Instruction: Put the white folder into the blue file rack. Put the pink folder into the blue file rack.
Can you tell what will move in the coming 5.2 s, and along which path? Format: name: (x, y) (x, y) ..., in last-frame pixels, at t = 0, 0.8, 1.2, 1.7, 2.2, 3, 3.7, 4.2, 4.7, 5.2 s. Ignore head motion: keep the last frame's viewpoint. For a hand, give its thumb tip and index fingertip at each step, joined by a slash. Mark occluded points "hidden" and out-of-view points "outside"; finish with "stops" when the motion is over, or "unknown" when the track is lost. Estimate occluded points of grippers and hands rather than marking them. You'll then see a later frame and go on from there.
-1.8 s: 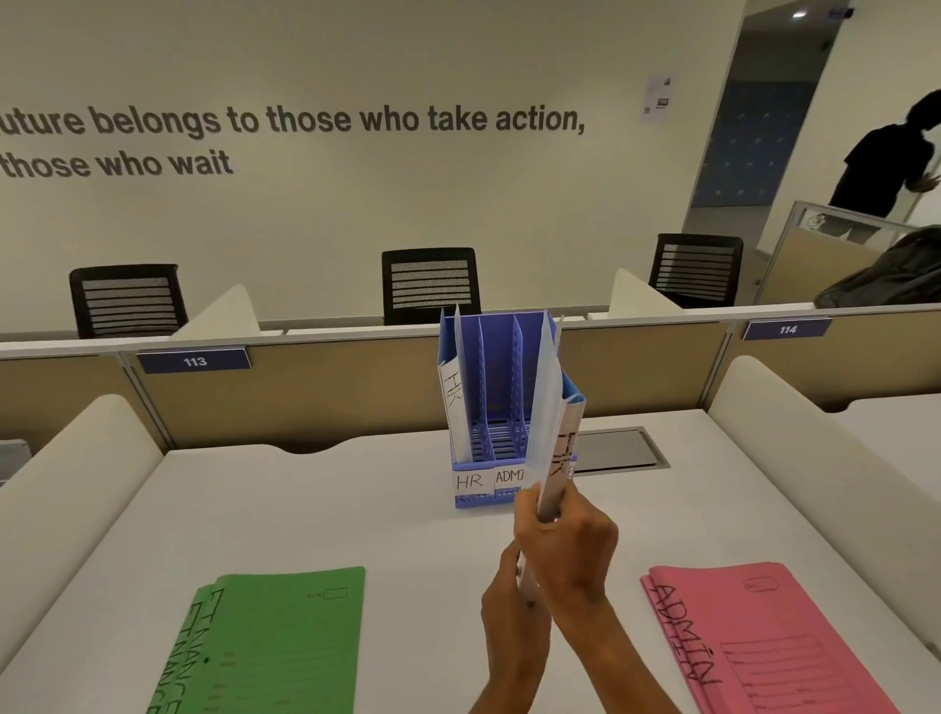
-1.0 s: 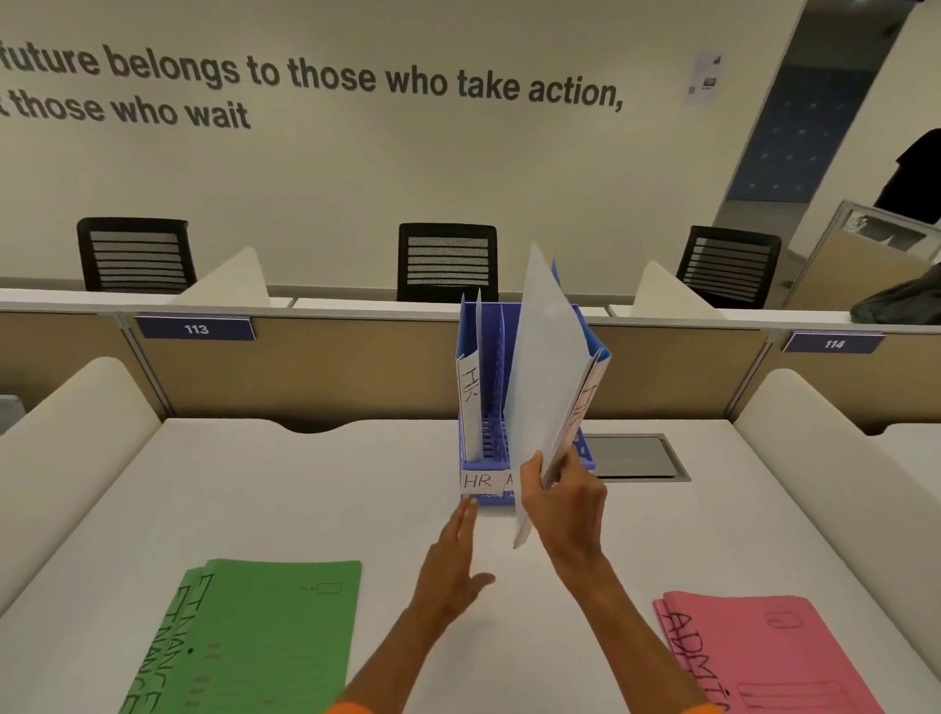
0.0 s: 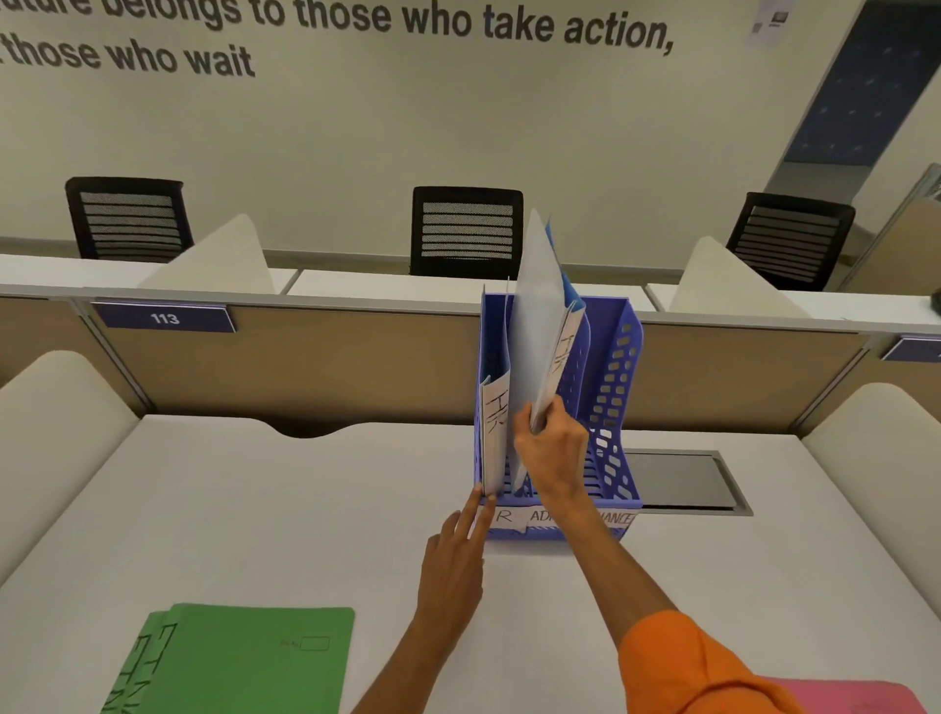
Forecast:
white HR folder: (541, 336) (517, 392) (530, 399) stops
pink ADMIN folder: (853, 698) (853, 698) (853, 698) (853, 698) (853, 698) (853, 698) outside (847, 699) (802, 531) (706, 466)
left hand: (492, 570)/(487, 497) (492, 577)/(487, 500) (483, 583)/(469, 517) (503, 668)/(476, 608) outside/(556, 664) outside outside outside outside outside/(833, 709)
right hand: (513, 414)/(534, 408) (495, 482)/(518, 463) (496, 583)/(534, 522) (548, 664)/(561, 633) outside/(655, 709) outside outside outside unknown

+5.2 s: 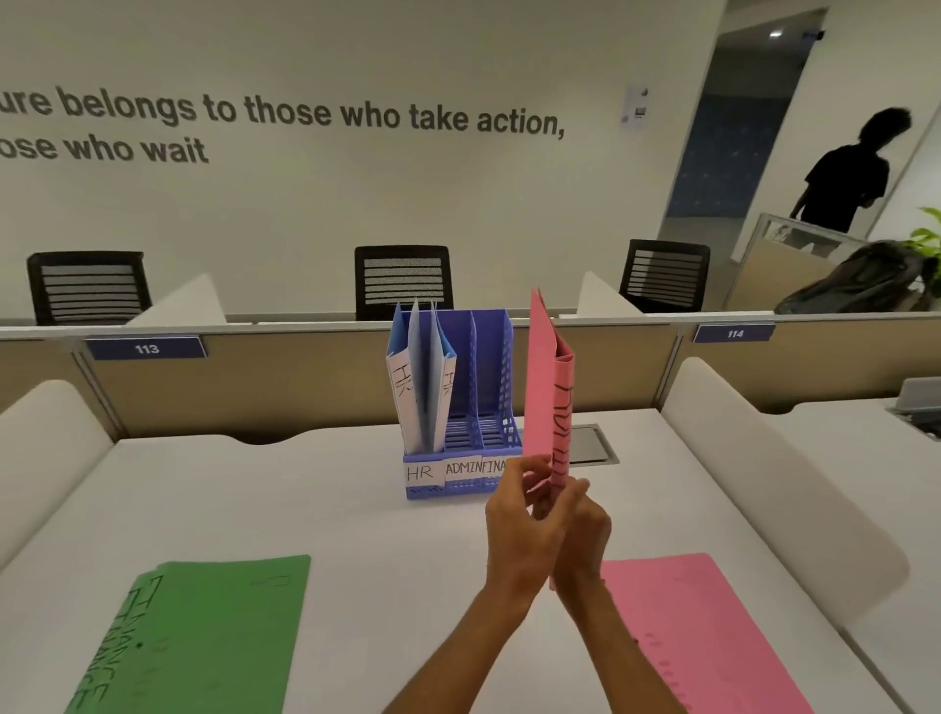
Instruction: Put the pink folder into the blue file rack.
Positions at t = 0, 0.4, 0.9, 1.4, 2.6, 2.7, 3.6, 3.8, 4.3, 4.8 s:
pink ADMIN folder: (548, 405) (496, 362) (484, 326) (467, 318) (449, 377) stops
pink ADMIN folder: (698, 636) (698, 636) (698, 636) (698, 636) (698, 636) (698, 636) (698, 636) (698, 636) (698, 636) (688, 682)
left hand: (572, 480)/(546, 459) (454, 497)/(436, 471) (427, 487)/(421, 443) (428, 493)/(421, 450) (429, 503)/(420, 455) (433, 510)/(422, 460) (511, 561)/(491, 531) (553, 596)/(536, 551) (621, 674)/(595, 645) (657, 682)/(649, 675)
right hand: (523, 479)/(533, 486) (485, 431)/(495, 431) (465, 369)/(472, 375) (451, 368)/(457, 373) (439, 452)/(462, 434) (442, 465)/(467, 444) (534, 558)/(553, 549) (591, 619)/(619, 595) outside outside

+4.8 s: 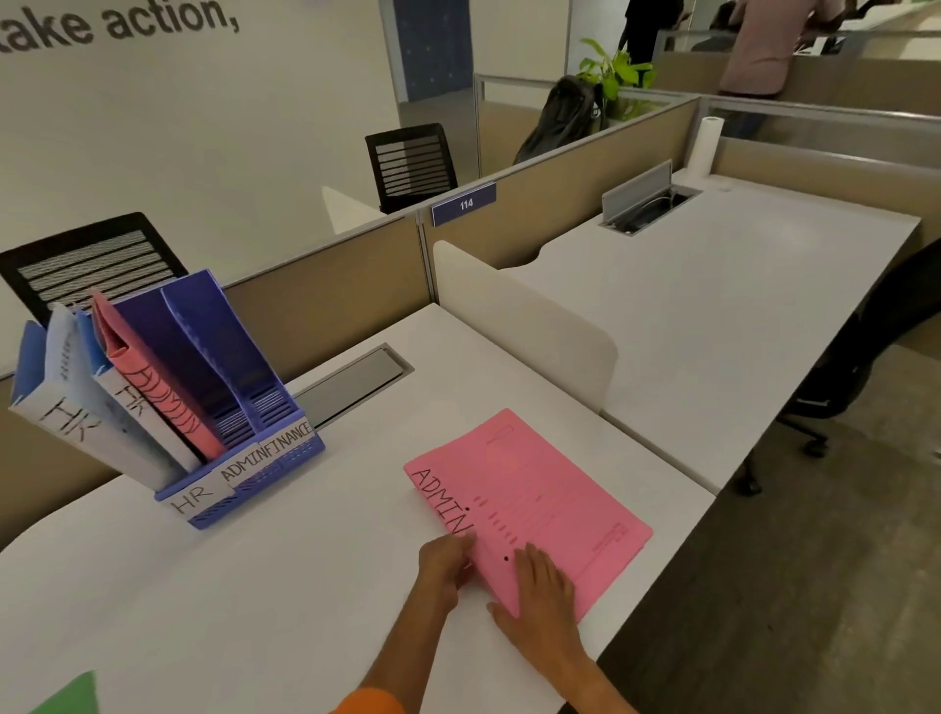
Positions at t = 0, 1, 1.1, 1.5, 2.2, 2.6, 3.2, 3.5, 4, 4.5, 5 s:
pink ADMIN folder: (529, 508) (386, 388) (363, 379) (289, 347) (158, 298) (169, 300) (165, 314) (165, 322) (170, 352) (169, 364) (169, 364)
left hand: (478, 544)/(474, 541) (380, 450)/(349, 440) (354, 449)/(327, 435) (236, 460)/(225, 453) (183, 521)/(155, 471) (202, 521)/(167, 476) (208, 524)/(169, 476) (212, 522)/(172, 476) (218, 523)/(174, 478) (209, 525)/(168, 490) (202, 560)/(153, 527)
right hand: (487, 603)/(520, 545) (369, 510)/(364, 473) (387, 520)/(378, 479) (248, 454)/(281, 432) (133, 361)/(157, 355) (149, 361)/(175, 353) (154, 370)/(183, 352) (145, 372)/(193, 350) (184, 411)/(218, 391) (212, 462)/(233, 433) (223, 524)/(246, 481)

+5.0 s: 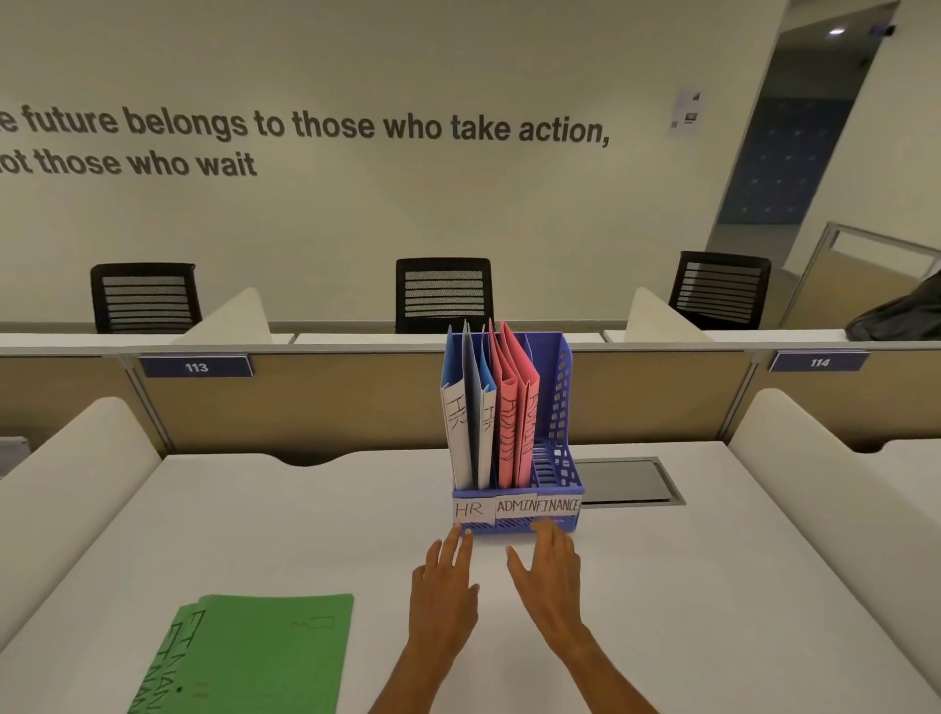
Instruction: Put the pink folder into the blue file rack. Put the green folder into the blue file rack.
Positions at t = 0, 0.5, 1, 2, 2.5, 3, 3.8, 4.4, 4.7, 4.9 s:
green FINANCE folder: (262, 655) (262, 655) (262, 655) outside outside (476, 688) outside outside (577, 702) (582, 681)
green FINANCE folder: hidden outside outside (150, 693) (177, 708) (358, 641) (460, 648) (543, 634) stops
left hand: (481, 579)/(462, 525) (335, 656)/(319, 598) outside outside outside outside/(372, 689) outside/(482, 701) outside/(495, 700) (536, 707)/(517, 690) (551, 674)/(534, 647)
right hand: (502, 557)/(531, 530) (370, 667)/(392, 625) outside outside outside/(346, 704) (503, 703)/(516, 711) outside outside outside (644, 701)/(669, 676)

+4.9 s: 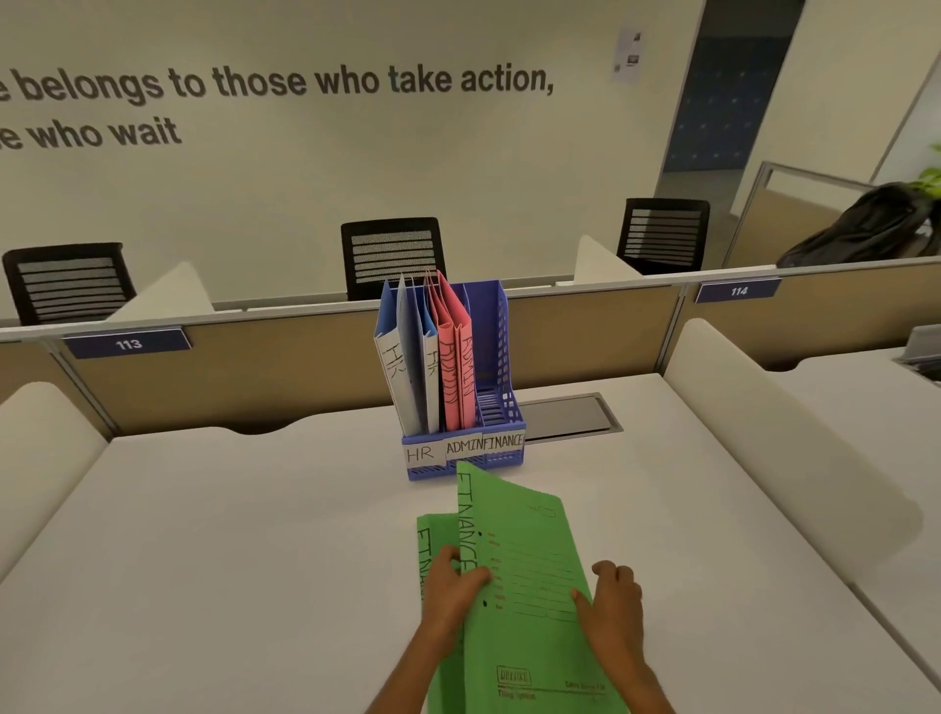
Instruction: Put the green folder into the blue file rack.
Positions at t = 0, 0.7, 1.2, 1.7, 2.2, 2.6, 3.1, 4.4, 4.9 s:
green FINANCE folder: (532, 592) (525, 425) (531, 377) (560, 335) (529, 310) (505, 286) (484, 285) (481, 331) (505, 346)
left hand: (489, 578)/(475, 560) (526, 464)/(511, 450) (549, 400)/(546, 421) (572, 404)/(552, 414) (468, 472)/(443, 437) (454, 468)/(437, 429) (456, 501)/(442, 452) (467, 489)/(441, 442) (464, 542)/(440, 495)
right hand: (575, 592)/(597, 570) (496, 580)/(543, 492) (534, 539)/(545, 479) (553, 410)/(548, 422) (532, 357)/(533, 353) (505, 332)/(507, 327) (481, 332)/(486, 336) (473, 403)/(492, 385) (491, 527)/(508, 497)

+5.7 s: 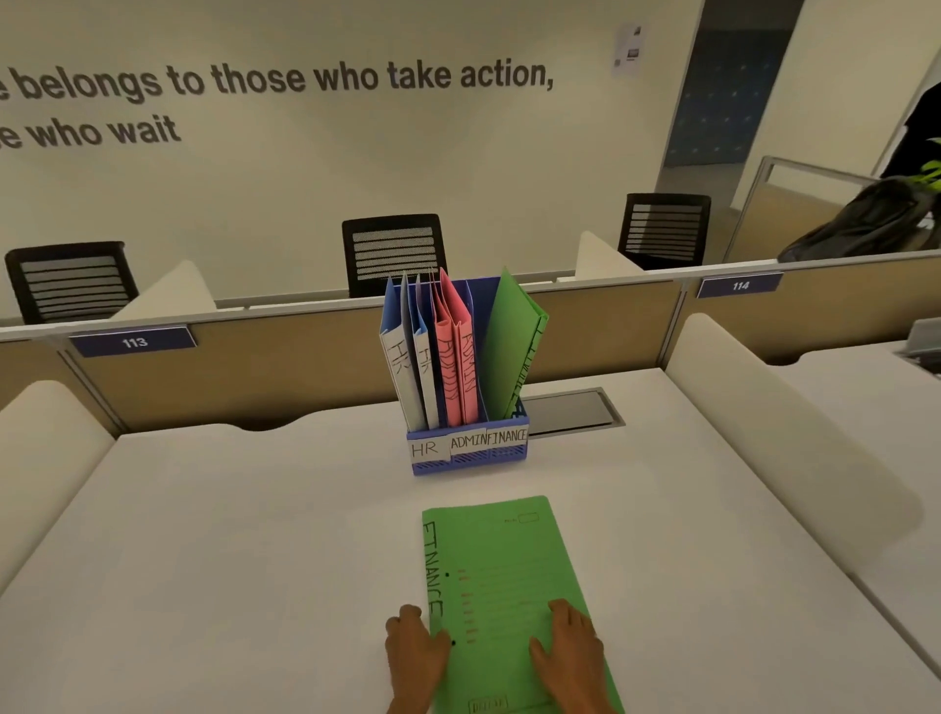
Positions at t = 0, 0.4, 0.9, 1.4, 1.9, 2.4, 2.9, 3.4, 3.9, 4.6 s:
green FINANCE folder: (512, 346) (512, 346) (512, 346) (512, 346) (512, 346) (512, 346) (502, 323) (488, 328) stops
green FINANCE folder: (507, 604) (509, 614) (501, 535) (573, 446) (602, 427) (619, 399) (627, 363) (564, 282) (513, 307) (509, 303)
left hand: (446, 641)/(424, 622) (475, 645)/(457, 620) (492, 568)/(466, 543) (549, 543)/(543, 526) (580, 548)/(577, 487) (529, 422)/(532, 384) (526, 387)/(512, 347) (493, 402)/(492, 356) (489, 418)/(491, 365) (485, 415)/(494, 377)
right hand: (531, 635)/(552, 599) (531, 640)/(555, 604) (534, 561)/(555, 542) (499, 505)/(537, 488) (585, 475)/(577, 487) (612, 432)/(606, 448) (611, 390)/(602, 410) (559, 328)/(557, 342) (513, 336)/(512, 341) (503, 331)/(506, 334)

